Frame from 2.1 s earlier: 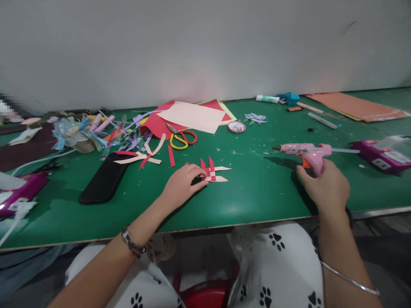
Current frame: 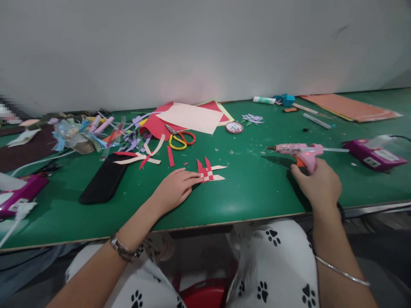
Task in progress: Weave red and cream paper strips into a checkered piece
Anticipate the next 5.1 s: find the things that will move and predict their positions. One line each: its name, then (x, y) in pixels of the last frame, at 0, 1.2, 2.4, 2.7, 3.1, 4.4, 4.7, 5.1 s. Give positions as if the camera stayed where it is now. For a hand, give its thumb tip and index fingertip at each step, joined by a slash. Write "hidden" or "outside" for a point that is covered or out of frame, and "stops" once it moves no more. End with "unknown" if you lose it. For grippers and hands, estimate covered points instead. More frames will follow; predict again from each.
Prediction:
red and cream woven paper piece: (207, 174) (207, 174) (189, 183) (188, 183) (188, 184) (253, 119) stops
left hand: (191, 184)/(202, 182) (185, 176)/(192, 165) (192, 174)/(191, 177) (190, 176)/(189, 179) (193, 178)/(187, 186) (185, 168)/(190, 170) (186, 169)/(192, 171) (190, 174)/(194, 176)
right hand: (293, 167)/(305, 171) (237, 167)/(226, 157) (194, 176)/(189, 173) (194, 175)/(192, 172) (194, 181)/(196, 187) (255, 110)/(259, 107) (253, 83)/(253, 84) (212, 127)/(207, 130)

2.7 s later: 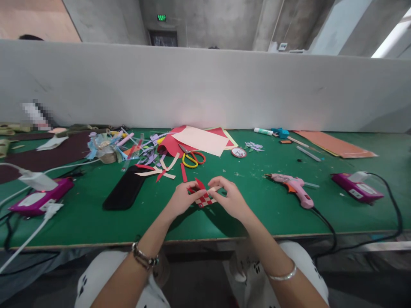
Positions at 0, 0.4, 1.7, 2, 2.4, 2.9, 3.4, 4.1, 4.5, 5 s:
red and cream woven paper piece: (204, 198) (203, 198) (255, 148) stops
cream paper sheet: (201, 140) (201, 140) (201, 140) (201, 140) (201, 140) (201, 140) (201, 138) (200, 189) (171, 216) (166, 209)
left hand: (206, 191)/(203, 195) (209, 193)/(202, 200) (202, 184)/(205, 186) (203, 185)/(206, 188) (206, 190)/(208, 192) (209, 198)/(211, 198) (209, 199)/(212, 198) (184, 184)/(175, 162) (168, 174)/(161, 158) (166, 169)/(165, 161)
right hand: (210, 191)/(207, 188) (209, 196)/(209, 202) (257, 140)/(260, 138) (256, 122)/(256, 122) (223, 152)/(218, 154) (209, 155)/(212, 151) (209, 151)/(213, 146) (173, 236)/(169, 227) (215, 213)/(198, 197) (197, 225)/(190, 206)

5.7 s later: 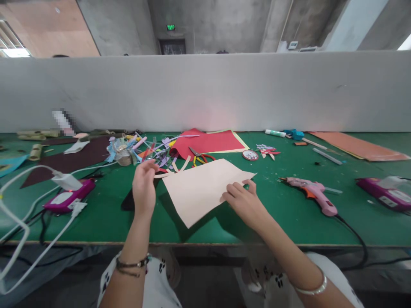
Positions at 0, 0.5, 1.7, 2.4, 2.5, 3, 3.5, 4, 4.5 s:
cream paper sheet: (205, 188) (218, 187) (222, 189) (217, 186) (216, 186) (203, 189) (200, 190) (212, 191) (215, 194)
left hand: (151, 168)/(156, 161) (207, 209)/(209, 206) (210, 208)/(216, 206) (201, 198)/(206, 195) (203, 198)/(206, 195) (204, 199)/(199, 205) (204, 200)/(201, 205) (208, 212)/(209, 213) (194, 219)/(193, 225)
right hand: (228, 194)/(226, 202) (221, 200)/(222, 205) (227, 206)/(228, 212) (232, 200)/(231, 203) (231, 199)/(230, 201) (225, 198)/(228, 205) (235, 191)/(233, 188) (229, 210)/(231, 215) (238, 211)/(235, 213)

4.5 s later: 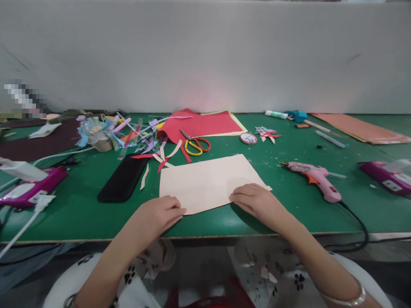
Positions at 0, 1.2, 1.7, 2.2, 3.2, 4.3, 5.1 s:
cream paper sheet: (208, 183) (204, 177) (205, 180) (207, 184) (206, 184) (207, 178) (204, 169)
left hand: (183, 212)/(183, 216) (204, 208)/(206, 198) (206, 208)/(205, 204) (201, 213)/(196, 215) (195, 208)/(191, 213) (193, 200)/(198, 205) (180, 180)/(183, 182)
right hand: (234, 200)/(230, 202) (217, 194)/(210, 199) (210, 203)/(212, 206) (219, 213)/(217, 214) (222, 203)/(225, 209) (209, 200)/(210, 204) (238, 178)/(235, 171)

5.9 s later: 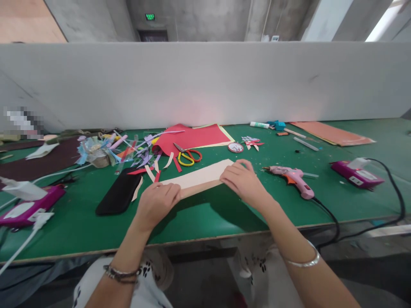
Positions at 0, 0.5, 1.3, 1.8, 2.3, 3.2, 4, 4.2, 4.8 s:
cream paper sheet: (196, 180) (214, 159) (215, 219) (208, 237) (205, 245) (197, 260) (190, 264) (191, 264) (192, 259)
left hand: (178, 187)/(176, 195) (134, 176)/(140, 181) (160, 173)/(175, 168) (170, 182)/(174, 174) (172, 179)/(177, 172) (201, 180)/(194, 194) (201, 178)/(198, 193) (200, 179)/(197, 194) (193, 178)/(188, 192)
right hand: (221, 178)/(223, 183) (244, 160)/(240, 162) (225, 171)/(225, 165) (206, 188)/(213, 179) (209, 178)/(212, 184) (201, 181)/(212, 192) (205, 178)/(213, 193) (204, 179)/(210, 194) (197, 185)/(210, 196)

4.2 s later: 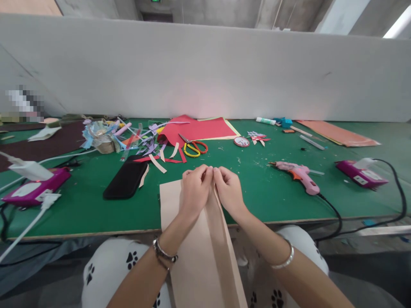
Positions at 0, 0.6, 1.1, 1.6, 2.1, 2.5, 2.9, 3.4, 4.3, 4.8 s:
cream paper sheet: (202, 248) (202, 244) (204, 245) (195, 230) (195, 233) (199, 240) (194, 231) (196, 234) (194, 231) (191, 222)
left hand: (210, 168)/(206, 183) (203, 167)/(197, 181) (205, 170)/(194, 183) (198, 167)/(188, 181) (200, 167)/(188, 182) (196, 167)/(190, 179) (193, 164)/(188, 175) (190, 164)/(183, 177) (183, 161)/(175, 175) (173, 157)/(168, 171)
right hand: (215, 169)/(221, 184) (208, 175)/(220, 186) (213, 173)/(225, 185) (209, 176)/(223, 189) (209, 174)/(220, 190) (207, 176)/(216, 194) (208, 173)/(215, 191) (207, 178)/(214, 194) (203, 181)/(212, 197) (205, 175)/(212, 197)

